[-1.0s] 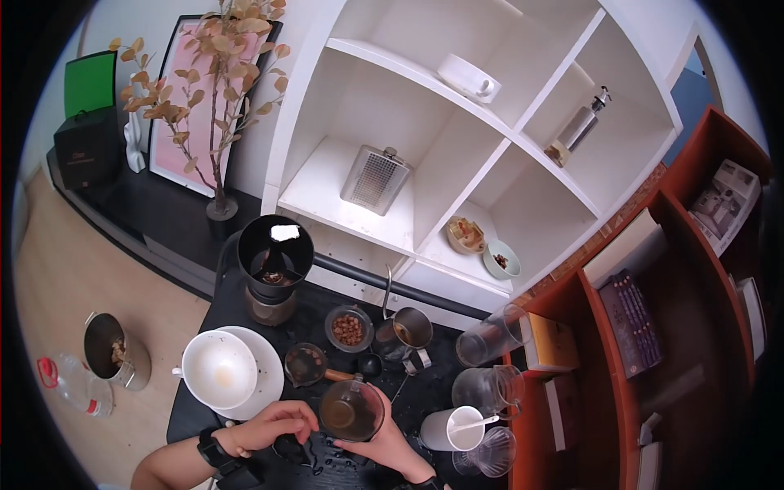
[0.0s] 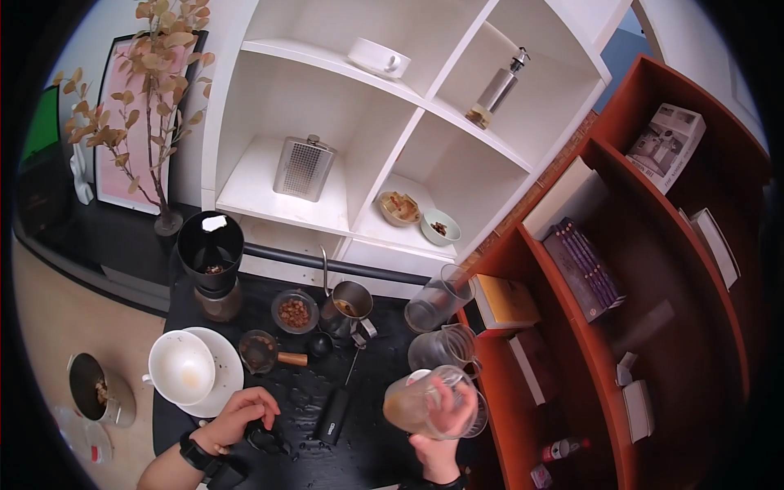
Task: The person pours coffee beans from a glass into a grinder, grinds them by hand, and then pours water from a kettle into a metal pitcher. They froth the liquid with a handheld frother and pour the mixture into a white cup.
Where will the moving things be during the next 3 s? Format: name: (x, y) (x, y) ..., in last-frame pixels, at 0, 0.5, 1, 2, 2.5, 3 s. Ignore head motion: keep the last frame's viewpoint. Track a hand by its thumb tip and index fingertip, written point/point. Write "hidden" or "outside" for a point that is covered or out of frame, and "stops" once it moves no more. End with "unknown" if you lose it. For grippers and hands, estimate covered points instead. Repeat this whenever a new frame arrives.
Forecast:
clear glass cup: (430, 403) (496, 399) (407, 400) (196, 350) (319, 380) (302, 385)
right hand: (406, 436)/(464, 383) (468, 418)/(526, 390) (370, 431)/(442, 377) (218, 372)/(187, 344) (302, 412)/(340, 364) (291, 416)/(327, 367)

